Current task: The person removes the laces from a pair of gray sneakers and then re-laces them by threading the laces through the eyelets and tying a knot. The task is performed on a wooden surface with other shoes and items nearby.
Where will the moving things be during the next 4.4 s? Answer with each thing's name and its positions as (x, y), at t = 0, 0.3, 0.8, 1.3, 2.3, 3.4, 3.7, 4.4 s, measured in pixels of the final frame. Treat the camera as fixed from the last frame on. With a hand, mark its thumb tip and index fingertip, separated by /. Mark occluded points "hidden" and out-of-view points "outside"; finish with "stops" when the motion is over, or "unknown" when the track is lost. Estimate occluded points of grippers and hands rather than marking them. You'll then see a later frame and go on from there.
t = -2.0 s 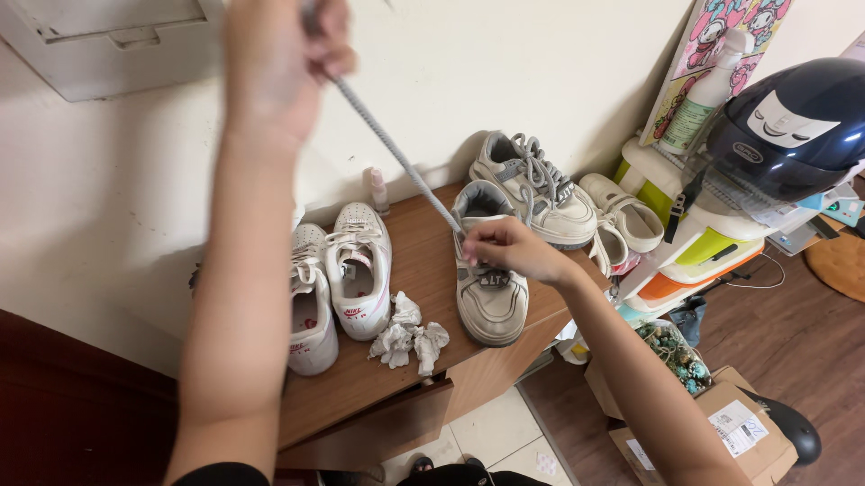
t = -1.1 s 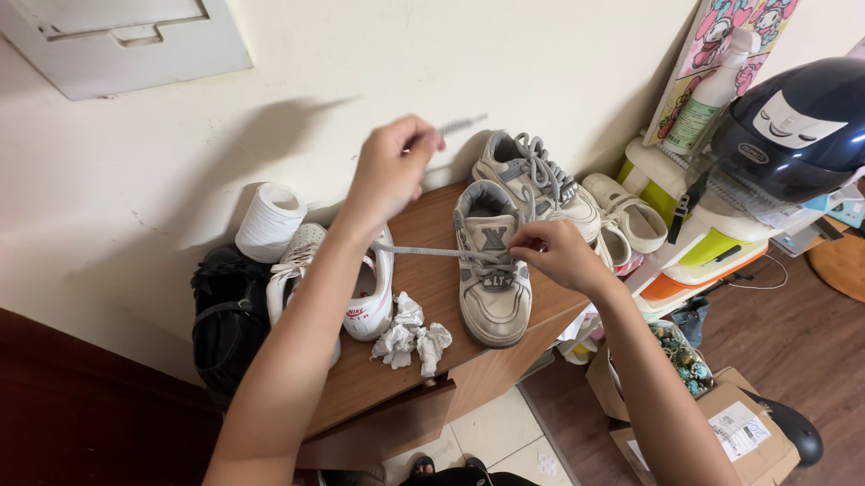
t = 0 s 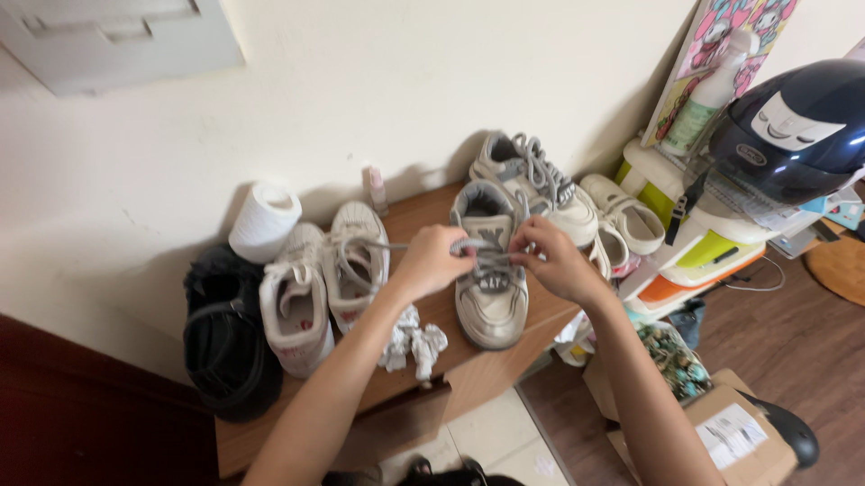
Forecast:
gray shoelace: (476, 248) (480, 251) (487, 246) (487, 241) (483, 254) (498, 247) (490, 254) (522, 261)
left hand: (471, 262)/(466, 258) (479, 265)/(473, 259) (485, 263)/(480, 256) (481, 248)/(485, 233) (481, 241)/(484, 225) (489, 243)/(486, 233) stops
right hand: (512, 261)/(516, 255) (516, 260)/(521, 252) (517, 254)/(517, 245) (504, 271)/(496, 260) (498, 281)/(501, 264) (493, 234)/(509, 226) (510, 240)/(522, 249) (528, 241)/(555, 244)

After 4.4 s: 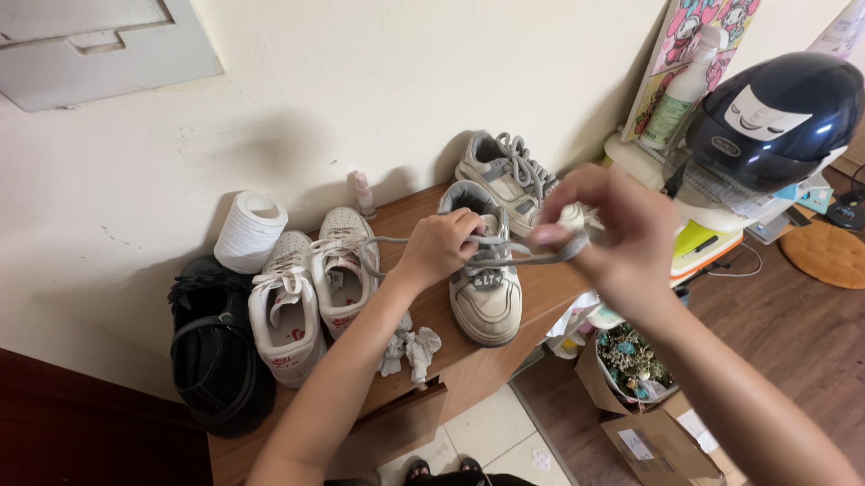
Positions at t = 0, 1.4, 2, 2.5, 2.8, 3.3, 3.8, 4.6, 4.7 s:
gray shoelace: (511, 258) (472, 262) (475, 258) (476, 252) (477, 246) (475, 254) stops
left hand: (475, 243)/(477, 231) (466, 265)/(462, 256) (465, 267)/(455, 263) (467, 254)/(460, 255) (470, 248)/(461, 248) (461, 257)/(456, 259) (455, 263)/(450, 265) (460, 257)/(455, 257) (461, 258)/(456, 258)
right hand: (517, 237)/(543, 239) (501, 265)/(505, 260) (505, 249)/(504, 243) stops

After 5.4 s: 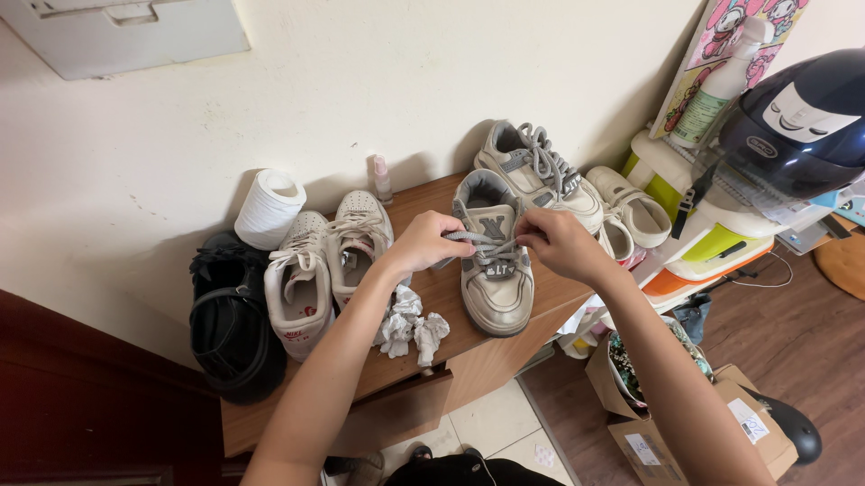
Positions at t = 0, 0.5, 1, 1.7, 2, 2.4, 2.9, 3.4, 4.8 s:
left hand: (472, 250)/(466, 249) (470, 250)/(465, 247) (472, 250)/(466, 246) (457, 225)/(455, 225) (455, 239)/(450, 237) (458, 253)/(455, 251) (467, 249)/(460, 250) (471, 245)/(464, 242) (471, 242)/(474, 237)
right hand: (520, 239)/(522, 235) (523, 238)/(527, 234) (521, 241)/(525, 238) (521, 226)/(513, 225) (499, 241)/(486, 236) (496, 242)/(486, 238) (490, 245)/(483, 240) (488, 242)/(481, 238) (517, 218)/(510, 203)

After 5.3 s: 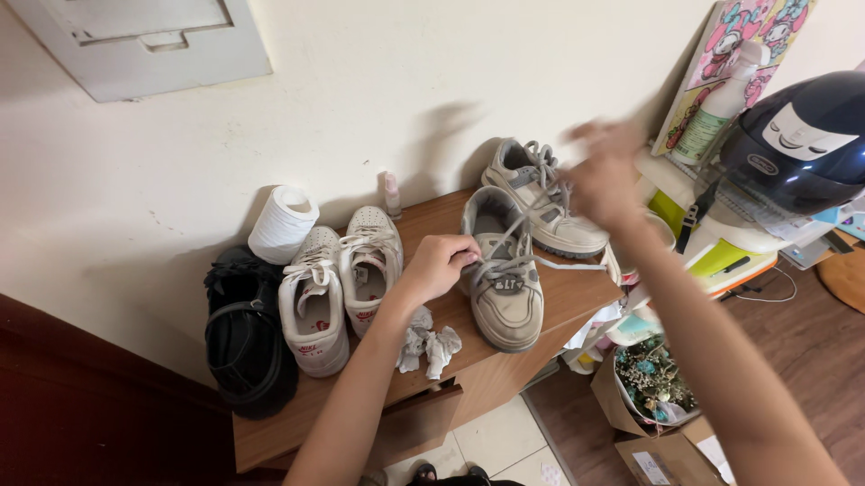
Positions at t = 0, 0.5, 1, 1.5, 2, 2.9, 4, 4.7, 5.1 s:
gray shoelace: (514, 236) (497, 261) (535, 216) (522, 207) (485, 227) (595, 249) (575, 260) (552, 271) (544, 281)
left hand: (478, 255)/(479, 251) (474, 252)/(479, 248) (479, 253)/(480, 250) (493, 269)/(486, 258) (484, 251)/(474, 249) (522, 267)/(505, 260) (555, 223)/(558, 229) (497, 261)/(503, 262) (500, 263)/(509, 259)
right hand: (559, 180)/(557, 177) (500, 245)/(498, 238) (601, 150)/(600, 155) (565, 135)/(567, 145) (494, 210)/(487, 182) (741, 194)/(725, 201) (611, 241)/(594, 234) (526, 260)/(524, 257) (516, 266)/(515, 262)

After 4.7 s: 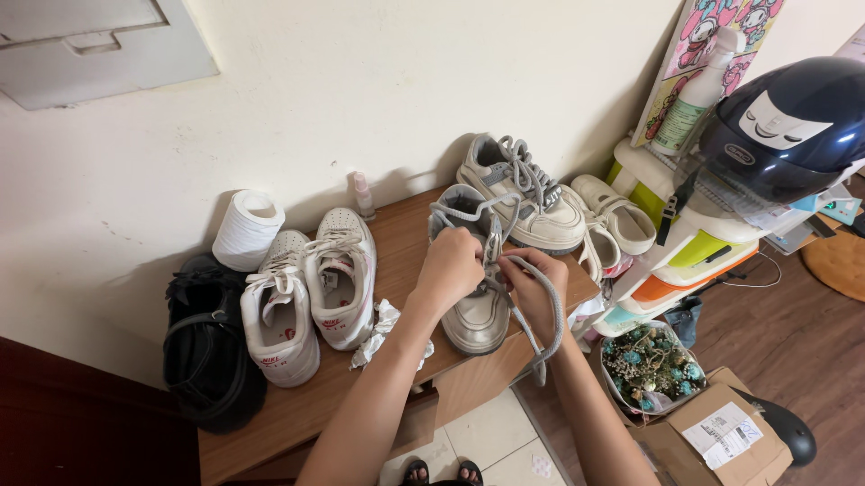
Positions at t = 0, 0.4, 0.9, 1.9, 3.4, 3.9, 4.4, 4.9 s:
gray shoelace: (527, 270) (520, 280) (518, 276) (499, 284) (498, 273) (456, 214) (487, 261) (458, 225)
left hand: (473, 261)/(479, 261) (476, 263)/(485, 259) (472, 261)/(477, 258) (463, 255)/(471, 253) (472, 257)/(478, 254) (385, 133)/(391, 132) (471, 261)/(478, 259) (420, 191)/(427, 185)

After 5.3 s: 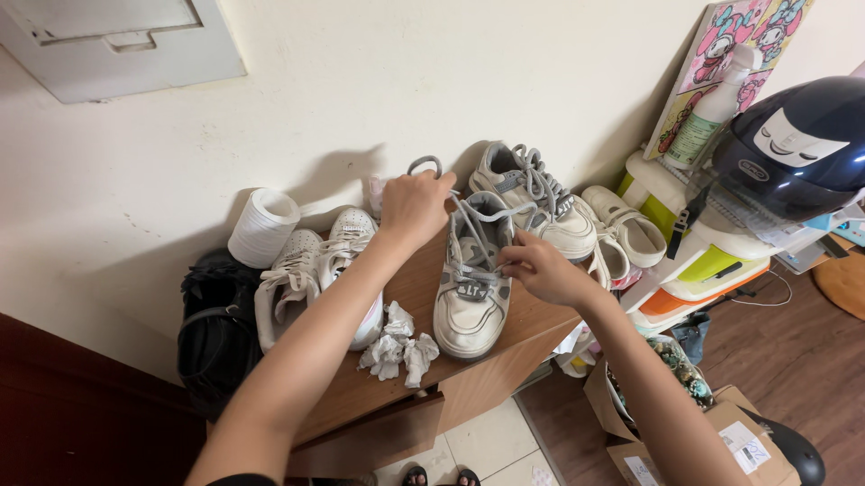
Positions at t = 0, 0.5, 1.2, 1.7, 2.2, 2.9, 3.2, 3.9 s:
gray shoelace: (472, 229) (475, 244) (453, 233) (456, 236) (462, 239) (463, 252) (467, 250) (479, 255)
left hand: (441, 193)/(446, 191) (472, 237)/(467, 230) (430, 167)/(432, 152) (445, 209)/(434, 227) (443, 197)/(444, 213) (448, 206)/(451, 222) (467, 233)/(458, 230) (469, 261)/(464, 238)
right hand: (503, 273)/(499, 266) (490, 263)/(497, 259) (497, 242)/(490, 239) (495, 255)/(473, 245) (493, 251)/(482, 242) (481, 277)/(487, 258) (481, 274)/(488, 265) (499, 270)/(498, 258)

